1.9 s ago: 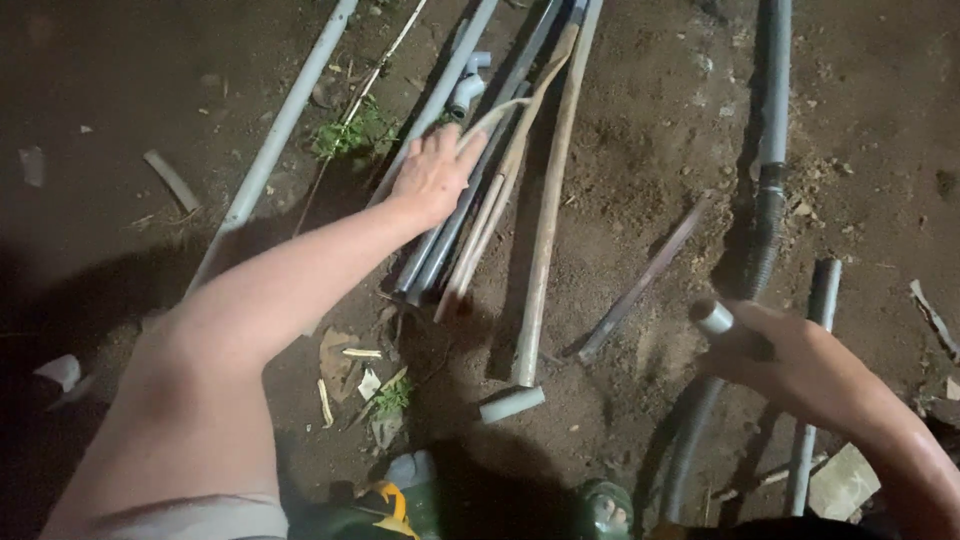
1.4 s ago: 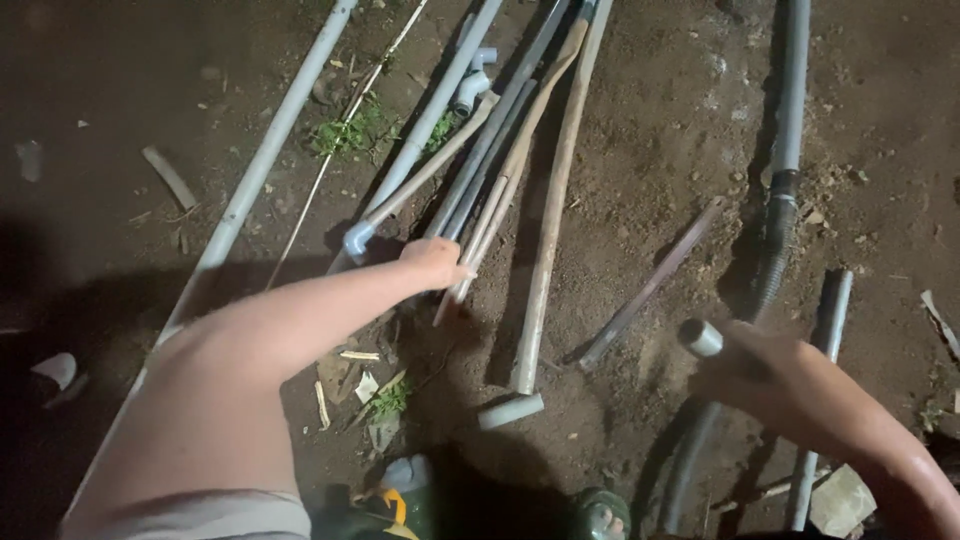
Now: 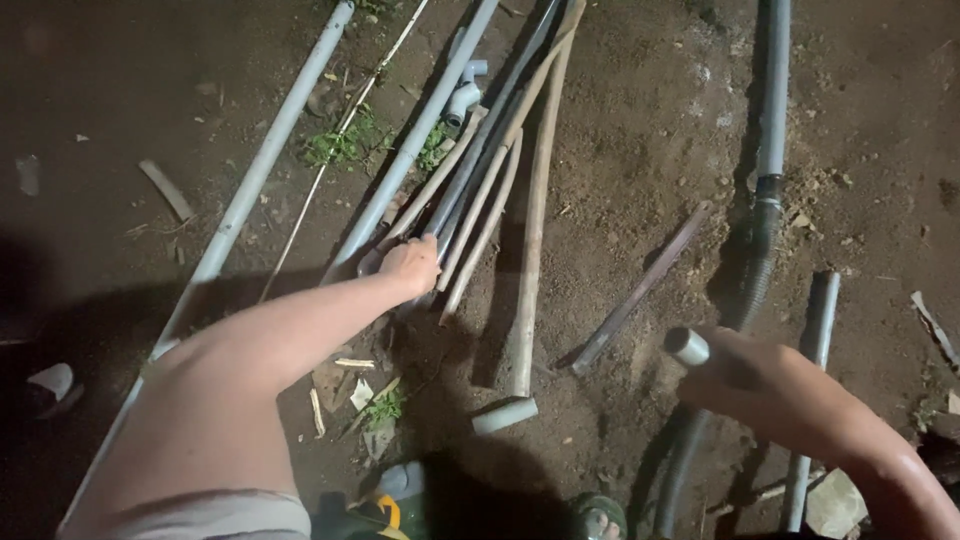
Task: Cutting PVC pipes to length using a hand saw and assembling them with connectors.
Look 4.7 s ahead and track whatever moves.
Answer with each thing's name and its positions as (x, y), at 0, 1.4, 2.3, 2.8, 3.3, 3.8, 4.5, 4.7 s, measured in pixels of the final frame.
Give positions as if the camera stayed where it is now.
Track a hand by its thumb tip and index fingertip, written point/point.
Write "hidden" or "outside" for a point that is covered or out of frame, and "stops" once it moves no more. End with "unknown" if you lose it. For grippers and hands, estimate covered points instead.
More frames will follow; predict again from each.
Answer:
short light grey PVC pipe piece: (706, 357) (709, 328) (688, 335) (687, 323) (677, 307) (645, 275) stops
dark grey PVC pipe: (463, 174) (645, 41) (703, 54) outside outside outside outside outside
left hand: (431, 265)/(422, 255) (614, 139)/(588, 153) (684, 104)/(670, 123) (717, 103)/(693, 105) (710, 93)/(677, 99) (712, 90)/(666, 95) (696, 92)/(648, 78) (721, 95)/(685, 84)
right hand: (690, 393)/(691, 388) (727, 293)/(694, 278) (667, 327)/(649, 314) (662, 318)/(643, 307) (654, 312)/(641, 306) (624, 294)/(637, 291) (631, 292)/(646, 280) (626, 289)/(641, 286)

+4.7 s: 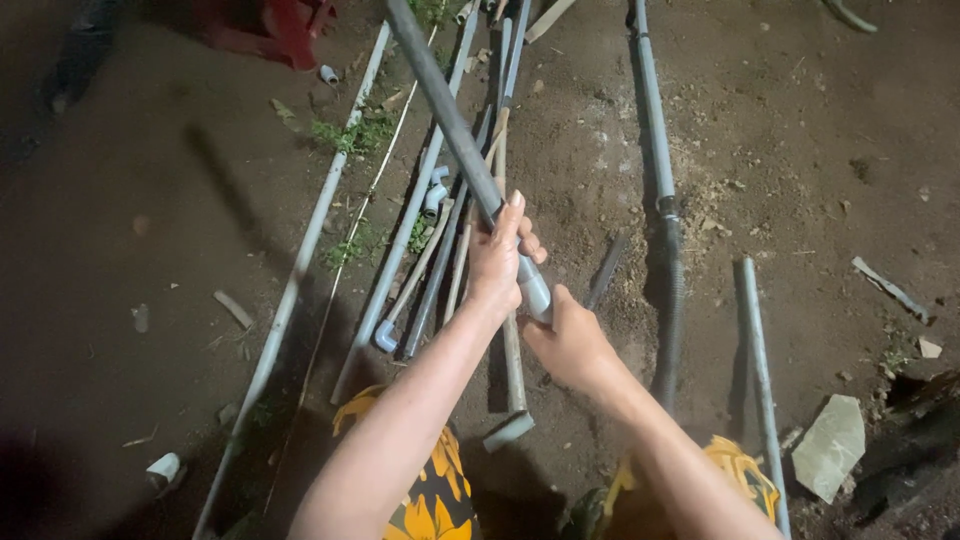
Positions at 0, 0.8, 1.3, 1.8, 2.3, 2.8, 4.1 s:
short light grey PVC pipe piece: (542, 307) (555, 320) (550, 324) (540, 316) (576, 294) (551, 307) (534, 319)
dark grey PVC pipe: (459, 138) (473, 135) (472, 138) (455, 144) (444, 203) (391, 252) (432, 277)
short tan pipe: (458, 273) (458, 273) (458, 273) (458, 273) (458, 273) (458, 273) (414, 291)
left hand: (513, 190)/(507, 187) (517, 182)/(518, 186) (513, 181)/(512, 192) (505, 182)/(503, 204) (466, 263)/(444, 252) (427, 318)/(405, 313) (456, 363)/(443, 365)
right hand: (526, 322)/(544, 319) (528, 321)/(535, 313) (524, 318)/(532, 303) (530, 307)/(535, 292) (552, 293)/(568, 280) (527, 323)/(556, 292) (511, 346)/(533, 314)

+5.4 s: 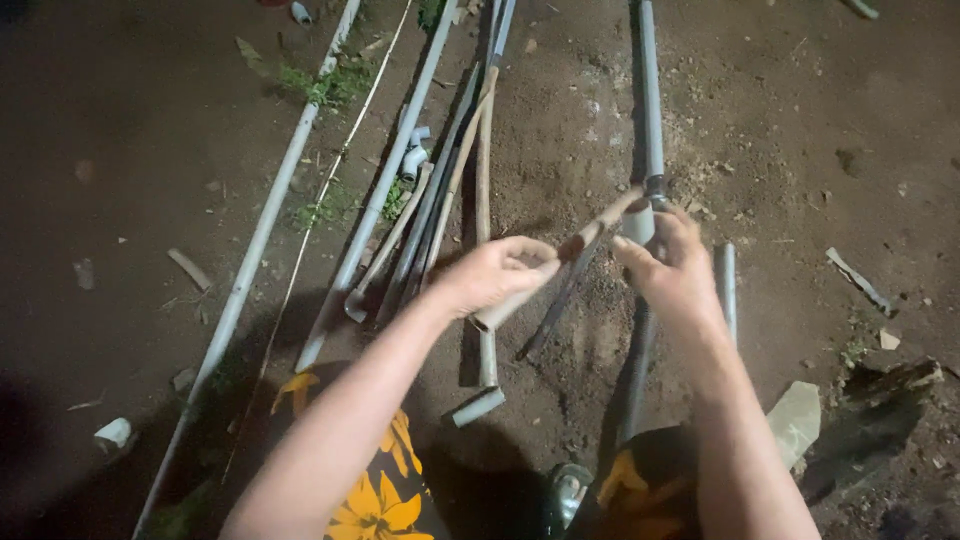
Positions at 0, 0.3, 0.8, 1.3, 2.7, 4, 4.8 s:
short light grey PVC pipe piece: (638, 237) (594, 261) (612, 254) (542, 315) (570, 314) hidden (536, 225)
short tan pipe: (559, 260) (533, 283) (600, 188) (437, 146) (459, 163) (447, 259) (447, 259)
left hand: (541, 284)/(552, 257) (516, 286)/(532, 278) (575, 278)/(566, 279) (445, 163)/(476, 173) (460, 177)/(485, 189) (619, 186)/(605, 160) (368, 295)/(360, 280)
right hand: (609, 240)/(632, 221) (580, 294)/(589, 252) (584, 224)/(596, 229) (514, 318)/(528, 291) (561, 334)/(576, 305) (670, 163)/(659, 146) (519, 212)/(543, 198)

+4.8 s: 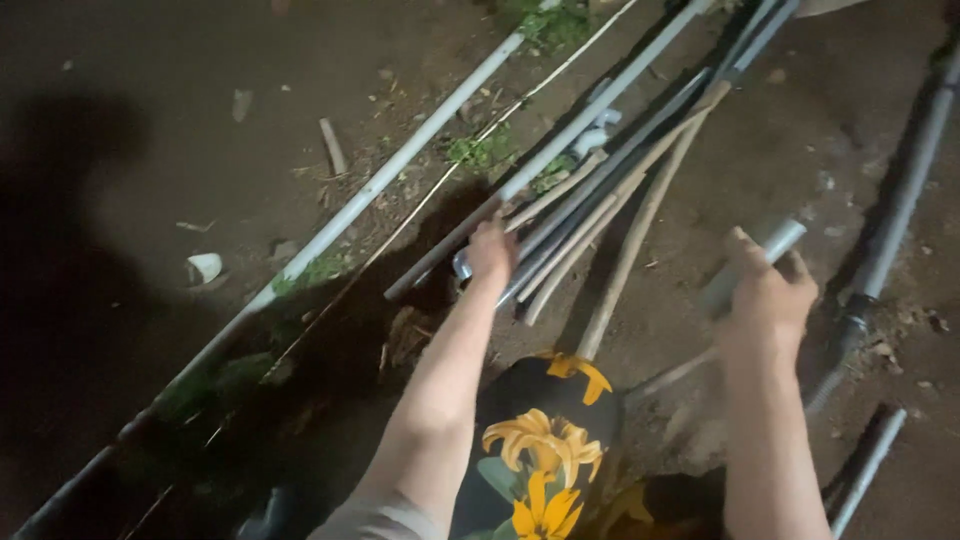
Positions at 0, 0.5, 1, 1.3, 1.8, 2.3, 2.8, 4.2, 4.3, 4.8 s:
beige pipe with blue elbow: (540, 202) (541, 210) (653, 125) (777, 128) (813, 134) (840, 150) (787, 115) (671, 74) (675, 73) (684, 77)
short light grey PVC pipe piece: (753, 266) (781, 237) (796, 244) (839, 257) (921, 347) outside stops
left hand: (505, 235)/(505, 219) (486, 254)/(477, 249) (649, 180)/(630, 177) (799, 175)/(781, 177) (806, 198)/(772, 187) (819, 181)/(802, 184) (812, 117)/(842, 152) (688, 39)/(721, 71) (696, 38)/(724, 77) (717, 35)/(742, 76)
right hand: (744, 243)/(768, 244) (723, 230)/(746, 236) (736, 238)/(778, 256) (765, 254)/(781, 264) (822, 266)/(833, 265) (768, 240)/(762, 247) (724, 256)/(734, 257) (694, 255)/(711, 243) (684, 261)/(696, 247) (700, 262)/(717, 251)

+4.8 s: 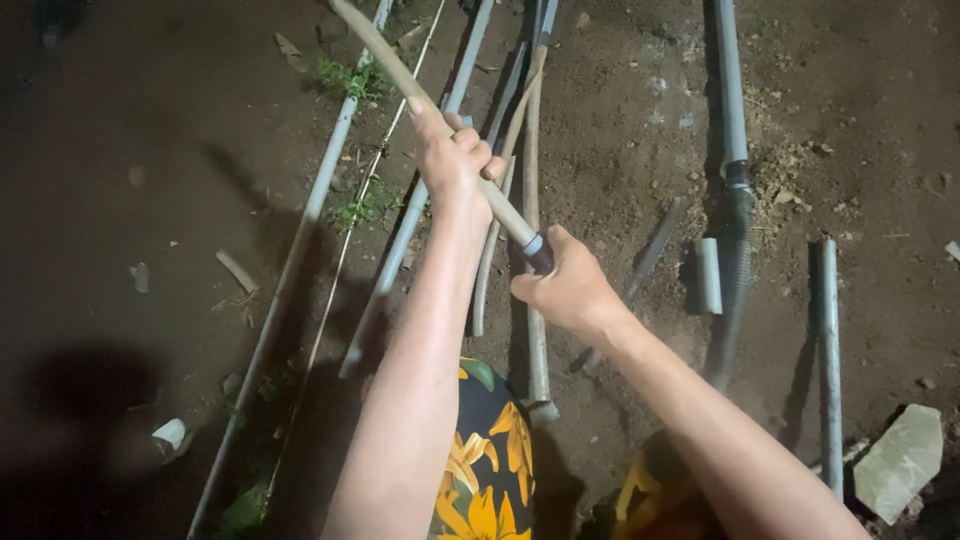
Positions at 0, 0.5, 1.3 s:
beige pipe with blue elbow: (437, 125) (455, 118) (450, 114)
left hand: (407, 103)/(458, 115) (430, 104)/(479, 124) (440, 123)/(486, 141)

